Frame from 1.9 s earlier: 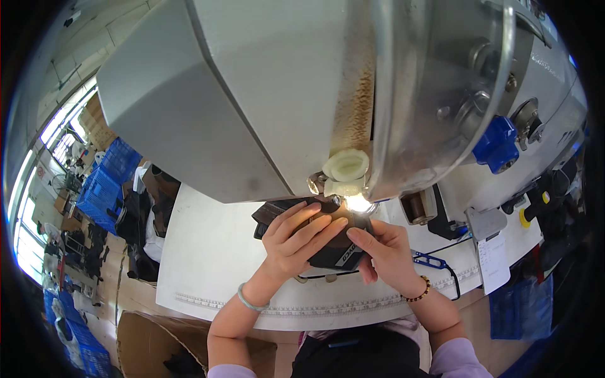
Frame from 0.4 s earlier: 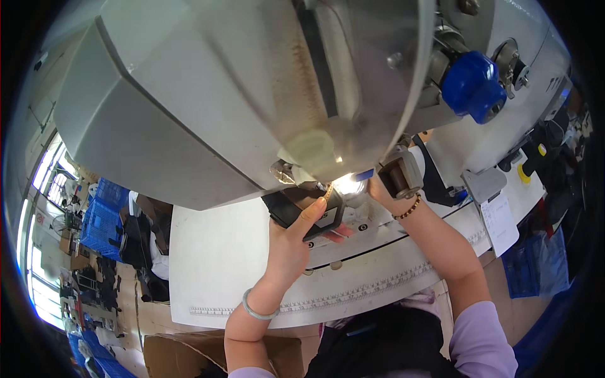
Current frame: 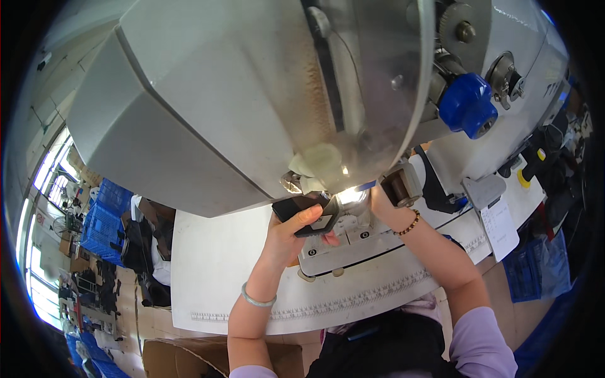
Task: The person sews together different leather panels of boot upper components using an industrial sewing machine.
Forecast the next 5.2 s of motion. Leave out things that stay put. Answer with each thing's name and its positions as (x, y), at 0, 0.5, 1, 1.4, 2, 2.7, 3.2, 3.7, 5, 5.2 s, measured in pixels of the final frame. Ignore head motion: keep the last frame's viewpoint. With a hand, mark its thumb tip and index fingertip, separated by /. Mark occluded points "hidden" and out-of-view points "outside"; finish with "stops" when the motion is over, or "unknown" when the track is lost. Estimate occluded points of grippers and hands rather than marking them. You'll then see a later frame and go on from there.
brown and black leather boot upper: (301, 208) (301, 204) (299, 202) (300, 201) (300, 203) (298, 202) (300, 204) (288, 210) (290, 225) (290, 223)
left hand: (315, 208)/(323, 204) (314, 204)/(322, 203) (317, 201)/(323, 203) (314, 199)/(323, 203) (310, 198)/(317, 202) (308, 195)/(318, 200) (274, 184)/(313, 190) (278, 212)/(287, 194) (283, 211)/(284, 195) (284, 206)/(283, 190)
right hand: (356, 166)/(349, 157) (356, 167)/(352, 163) (363, 159)/(350, 156) (364, 155)/(352, 156) (360, 157)/(350, 156) (354, 161)/(344, 154) (351, 160)/(342, 155) (346, 163)/(347, 162) (341, 225)/(331, 218) (339, 225)/(331, 217)

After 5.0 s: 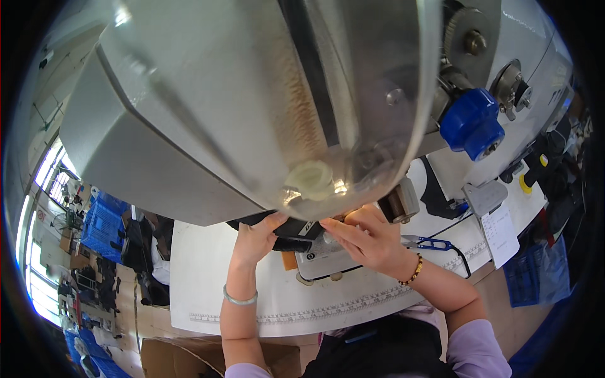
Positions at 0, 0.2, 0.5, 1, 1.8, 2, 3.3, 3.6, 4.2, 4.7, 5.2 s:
brown and black leather boot upper: (288, 230) (288, 228) (288, 225) (284, 222) (273, 241) (270, 241) (268, 234) (266, 233) (265, 229) (265, 231) (252, 235)
left hand: (282, 216)/(282, 199) (282, 211)/(282, 195) (281, 209)/(281, 194) (284, 213)/(287, 209) (303, 242)/(303, 236) (306, 243)/(302, 233) (294, 220)/(293, 213) (295, 218)/(291, 209) (296, 215)/(298, 208) (297, 216)/(302, 211) (311, 227)/(308, 217)
right hand: (339, 231)/(329, 224) (338, 230)/(329, 223) (337, 229)/(325, 218) (335, 234)/(322, 224) (351, 239)/(339, 234) (352, 239)/(339, 234) (341, 230)/(333, 217) (339, 229)/(330, 214) (333, 230)/(324, 214) (334, 227)/(325, 212) (338, 229)/(327, 213)

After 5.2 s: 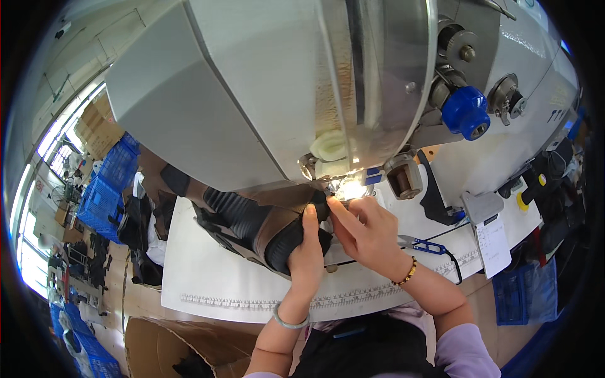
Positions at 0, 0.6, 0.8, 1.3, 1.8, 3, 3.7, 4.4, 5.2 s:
brown and black leather boot upper: (255, 219) (249, 238) (256, 263) (260, 290) (250, 260) (254, 268) (256, 259) (255, 253) (249, 244)
left hand: (312, 217)/(310, 209) (278, 211)/(266, 192) (296, 246)/(284, 221) (328, 223)/(324, 211) (322, 221)/(313, 199) (328, 210)/(320, 209) (321, 196)/(322, 204) (325, 201)/(327, 206) (315, 197)/(317, 191)
right hand: (339, 222)/(331, 204) (271, 253)/(266, 241) (301, 265)/(292, 259) (350, 240)/(338, 240) (333, 222)/(334, 237) (339, 221)/(335, 232) (352, 229)/(341, 213) (350, 230)/(338, 214) (338, 238)/(325, 225)

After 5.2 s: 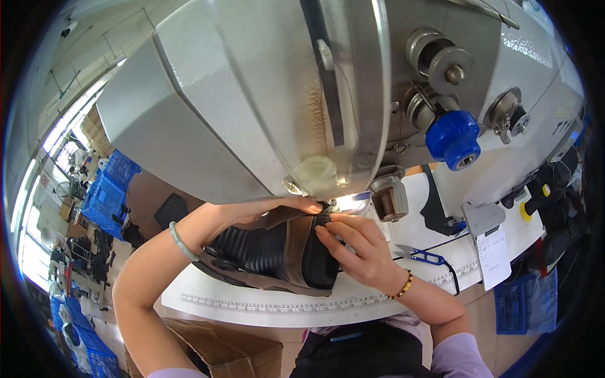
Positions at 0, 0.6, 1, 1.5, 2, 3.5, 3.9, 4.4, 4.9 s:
brown and black leather boot upper: (248, 248) (251, 254) (248, 261) (248, 255) (249, 256) (360, 299) stops
left hand: (313, 204)/(317, 198) (312, 205)/(315, 206) (315, 199)/(323, 207) (317, 199)/(322, 209) (313, 206)/(312, 201) (327, 223)/(320, 212) (327, 221)/(318, 207) (325, 221)/(315, 207) (334, 234)/(327, 219)
right hand: (335, 245)/(322, 232) (341, 242)/(326, 226) (343, 241)/(327, 226) (343, 241)/(327, 228) (319, 282)/(330, 264) (356, 202)/(384, 213) (358, 201)/(383, 211) (360, 202)/(381, 207) (363, 199)/(376, 203)

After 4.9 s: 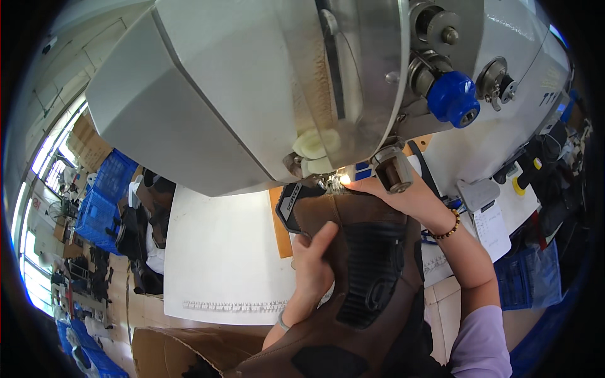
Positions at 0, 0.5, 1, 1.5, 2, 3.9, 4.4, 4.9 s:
brown and black leather boot upper: (364, 282) (359, 285) (361, 280) (360, 278) (356, 275) (267, 238) (260, 263) (257, 262)
left hand: (335, 220)/(325, 206) (344, 218)/(335, 203) (334, 207)/(332, 204) (332, 203)/(332, 202) (330, 202)/(330, 202) (128, 267)/(128, 262) (354, 228)/(335, 197) (350, 227)/(334, 199)
right hand: (360, 182)/(374, 185) (354, 182)/(372, 186) (361, 174)/(369, 182) (364, 175)/(370, 175) (365, 173)/(371, 172) (336, 229)/(328, 220) (348, 225)/(343, 206) (350, 228)/(345, 213)

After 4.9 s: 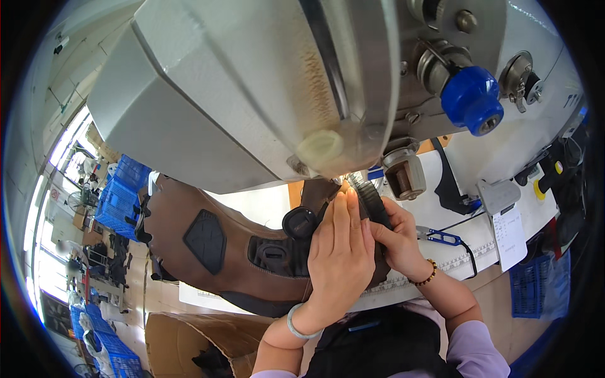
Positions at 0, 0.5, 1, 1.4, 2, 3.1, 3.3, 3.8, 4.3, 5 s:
brown and black leather boot upper: (268, 255) (272, 241) (275, 240) (278, 239) (277, 238) (278, 235) (276, 235) (278, 239) (277, 230) (277, 227)
left hand: (363, 224)/(347, 195) (353, 223)/(345, 192) (348, 229)/(346, 198) (345, 226)/(346, 201) (349, 224)/(349, 203) (343, 227)/(348, 203) (343, 229)/(348, 204) (345, 231)/(349, 204) (340, 223)/(344, 198) (341, 228)/(347, 207)
right hand: (363, 225)/(359, 209) (351, 238)/(348, 221) (356, 239)/(350, 222) (368, 239)/(362, 232) (361, 240)/(355, 232) (362, 239)/(355, 218) (360, 239)/(353, 219) (362, 235)/(355, 224) (357, 229)/(350, 222) (363, 235)/(357, 230)

